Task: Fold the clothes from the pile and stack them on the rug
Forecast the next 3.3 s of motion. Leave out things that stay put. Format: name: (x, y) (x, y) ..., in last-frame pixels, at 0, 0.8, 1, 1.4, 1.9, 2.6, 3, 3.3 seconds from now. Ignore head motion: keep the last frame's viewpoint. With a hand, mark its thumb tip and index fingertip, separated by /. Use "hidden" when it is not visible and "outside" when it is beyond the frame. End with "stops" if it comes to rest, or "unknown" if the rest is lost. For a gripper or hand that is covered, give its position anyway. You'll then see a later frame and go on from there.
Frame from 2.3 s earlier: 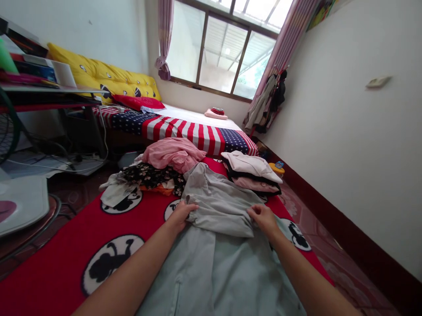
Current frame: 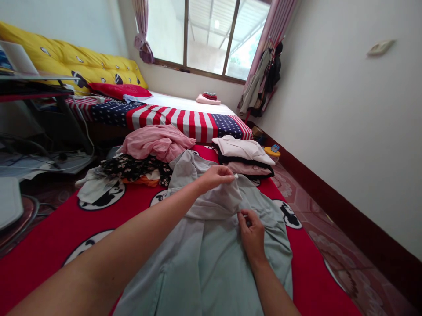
pale grey-green zip jacket: (211, 241) (208, 239) (204, 239) (205, 235) (207, 244) (216, 260) (215, 254) (212, 255)
left hand: (237, 179)/(233, 180) (198, 181)/(200, 174) (182, 193)/(176, 184) (184, 182)/(186, 174) (197, 207)/(198, 192) (202, 236)/(203, 216) (202, 236)/(203, 216) (200, 233)/(200, 213)
right hand: (240, 213)/(240, 213) (248, 214)/(251, 211) (240, 210)/(237, 207) (221, 185)/(217, 181) (209, 202)/(213, 188) (279, 300)/(283, 299) unknown

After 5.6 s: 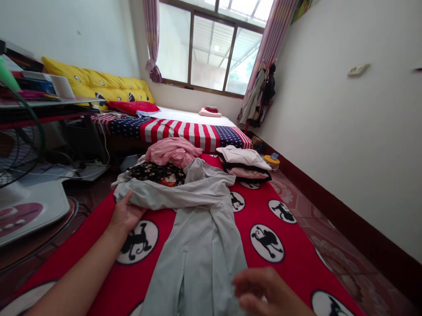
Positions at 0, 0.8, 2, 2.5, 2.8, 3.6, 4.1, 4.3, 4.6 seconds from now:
pale grey-green zip jacket: (201, 233) (201, 217) (199, 220) (200, 222) (201, 222) (205, 228) (204, 226) (208, 226) (206, 222)
left hand: (133, 192)/(136, 184) (136, 201)/(133, 187) unknown
right hand: (240, 274)/(234, 268) (228, 181)/(229, 183) (154, 224)/(159, 200) (220, 199)/(220, 198) (225, 192)/(223, 196) unknown

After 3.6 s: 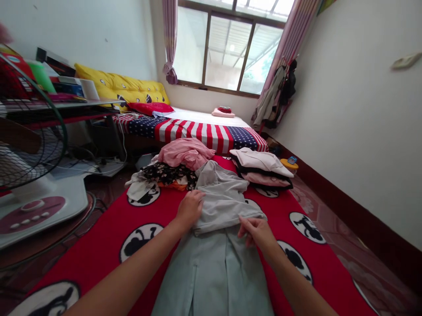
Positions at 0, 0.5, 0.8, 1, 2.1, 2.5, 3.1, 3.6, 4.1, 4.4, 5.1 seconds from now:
pale grey-green zip jacket: (218, 239) (216, 237) (221, 239) (220, 235) (214, 236) (214, 234) (216, 235) (215, 242) (213, 277) (215, 299) (212, 277)
left hand: (202, 201)/(208, 196) (218, 191)/(223, 192) (225, 225)/(220, 209) (205, 213)/(207, 212) (209, 198)/(216, 189) (211, 188)/(209, 191) (225, 195)/(229, 193) (216, 227)/(216, 198) (189, 255)/(208, 253) (145, 315)/(173, 301) (195, 244)/(190, 237)

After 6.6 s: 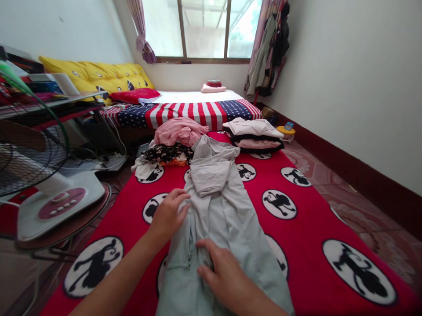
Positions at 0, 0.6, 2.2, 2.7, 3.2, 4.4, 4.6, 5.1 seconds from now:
pale grey-green zip jacket: (218, 219) (217, 227) (210, 212) (215, 229) (218, 204) stops
left hand: (189, 205)/(193, 199) (218, 236)/(232, 232) (177, 237)/(196, 232) (194, 294)/(208, 290) (205, 189)/(204, 192) (222, 179)/(219, 168) (216, 171)/(214, 162) (204, 172)/(203, 163)
right hand: (203, 271)/(196, 248) outside/(264, 301) (229, 233)/(215, 226) (255, 315)/(244, 308) (229, 193)/(226, 194) (221, 176)/(222, 165) (223, 172)/(224, 162) (239, 175)/(242, 164)

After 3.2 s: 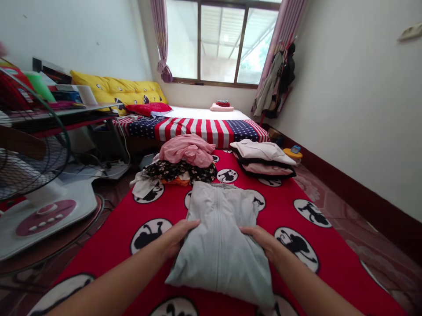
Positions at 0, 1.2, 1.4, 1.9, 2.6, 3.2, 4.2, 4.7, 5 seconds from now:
pale grey-green zip jacket: (221, 239) (222, 233) (219, 231) (220, 233) (219, 247) (218, 245) (210, 238) (240, 217) (258, 263)
left hand: (207, 218)/(206, 221) (226, 205)/(224, 191) (220, 194)/(219, 183) (207, 194)/(206, 183) (180, 261)/(172, 269) (179, 256)/(176, 250) (178, 263)/(180, 249) (172, 142)/(172, 140) (193, 193)/(189, 190)
right hand: (235, 225)/(231, 225) (226, 201)/(228, 188) (228, 195)/(230, 184) (246, 200)/(249, 188) (263, 255)/(261, 240) (251, 217)/(256, 204) (220, 195)/(218, 190) (293, 202)/(289, 191) outside/(288, 269)

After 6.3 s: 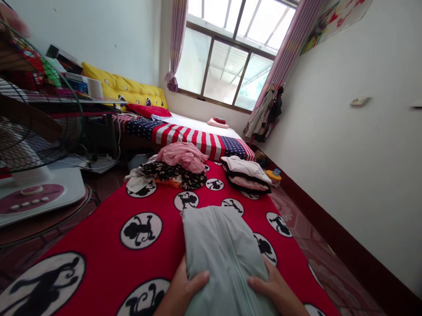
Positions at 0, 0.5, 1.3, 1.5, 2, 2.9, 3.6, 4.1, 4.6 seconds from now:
pale grey-green zip jacket: (224, 262) (256, 204) (245, 169) stops
left hand: (208, 269)/(201, 246) (240, 180)/(241, 182) (235, 172)/(230, 169) (234, 179)/(229, 176) (202, 246)/(215, 238) (205, 253)/(210, 242) (205, 256)/(210, 246) (178, 180)/(181, 168) (191, 159)/(190, 156)
right hand: (249, 277)/(243, 252) (278, 190)/(269, 188) (252, 159)/(254, 157) (239, 165)/(241, 164) (216, 224)/(218, 211) (217, 239)/(215, 229) stops

